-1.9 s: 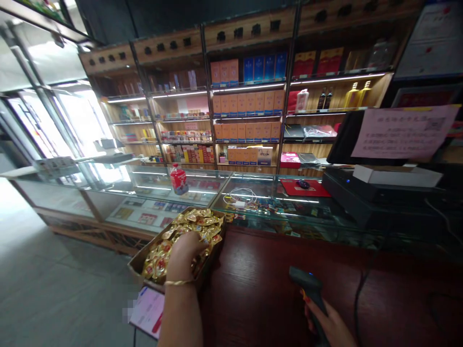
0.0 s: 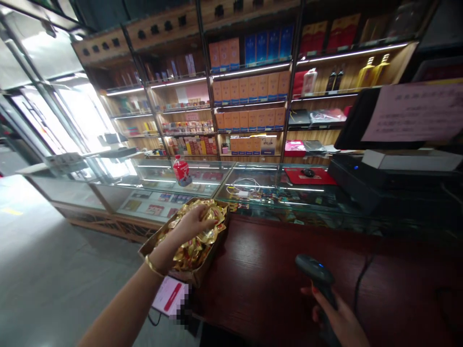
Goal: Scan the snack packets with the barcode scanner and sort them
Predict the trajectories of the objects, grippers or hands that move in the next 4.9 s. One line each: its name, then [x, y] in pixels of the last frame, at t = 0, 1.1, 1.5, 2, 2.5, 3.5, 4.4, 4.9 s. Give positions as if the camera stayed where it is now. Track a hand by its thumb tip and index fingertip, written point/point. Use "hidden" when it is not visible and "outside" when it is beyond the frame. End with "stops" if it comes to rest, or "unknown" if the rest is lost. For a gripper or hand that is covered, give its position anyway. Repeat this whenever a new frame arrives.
black handheld barcode scanner: [316, 273] [296, 278] [311, 283] [337, 290] [329, 287] [310, 283] [330, 291] [324, 285]
gold foil snack packet: [211, 214] [275, 242] [288, 250] [394, 263] stops
gold foil snack packet: hidden hidden hidden hidden hidden [275, 264] [316, 255] [351, 255]
left hand: [217, 221]/[214, 214] [268, 246]/[265, 238] [278, 246]/[272, 241] [321, 249]/[316, 238] [208, 244]/[208, 226] [282, 272]/[277, 258] [312, 261]/[314, 258] [304, 240]/[306, 228]
right hand: [313, 287]/[308, 285] [293, 290]/[294, 308] [313, 295]/[305, 304] [334, 301]/[321, 306] [325, 299]/[317, 302] [309, 298]/[301, 301] [331, 307]/[318, 311] unknown

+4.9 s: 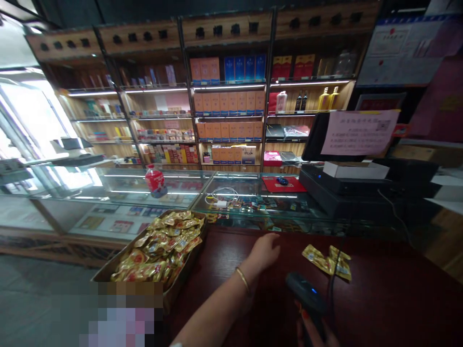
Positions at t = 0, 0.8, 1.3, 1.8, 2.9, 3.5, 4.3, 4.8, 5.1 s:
black handheld barcode scanner: [295, 292] [288, 285] [286, 284] [284, 290] [283, 296] [284, 293] [278, 289] [273, 288] [271, 285]
gold foil snack packet: hidden hidden [237, 249] [246, 264] [248, 259] stops
left hand: [278, 247]/[280, 236] [191, 240]/[190, 231] [242, 245]/[241, 240] [248, 262]/[246, 251] [249, 255]/[246, 249] [252, 258]/[249, 250] stops

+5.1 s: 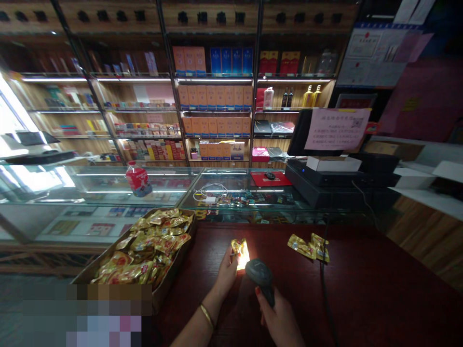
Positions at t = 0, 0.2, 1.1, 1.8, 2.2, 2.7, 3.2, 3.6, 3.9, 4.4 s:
black handheld barcode scanner: [260, 275] [260, 277] [261, 277] [265, 282] [266, 282] [266, 282] [269, 281] [270, 285] [270, 284] [271, 280]
gold foil snack packet: [240, 254] [241, 253] [242, 256] [241, 257] [239, 257] [240, 257] [244, 260] [245, 260] [247, 260] [241, 254]
left hand: [241, 253]/[240, 247] [241, 254]/[240, 247] [242, 256]/[241, 247] [241, 256]/[238, 248] [240, 254]/[236, 247] [239, 256]/[237, 249] [244, 259]/[240, 250] stops
right hand: [259, 288]/[257, 295] [258, 289]/[258, 300] [259, 291]/[259, 299] [263, 296]/[262, 307] unknown

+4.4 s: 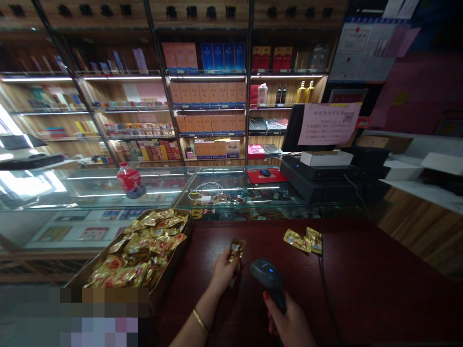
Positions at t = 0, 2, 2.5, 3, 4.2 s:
black handheld barcode scanner: [267, 276] hidden hidden hidden [251, 275]
gold foil snack packet: [237, 252] [292, 244] stops
gold foil snack packet: hidden hidden hidden [215, 249] [228, 261]
left hand: [239, 259]/[239, 251] [287, 245]/[287, 236] [151, 248]/[162, 237] [213, 249]/[216, 242] [233, 269]/[232, 257]

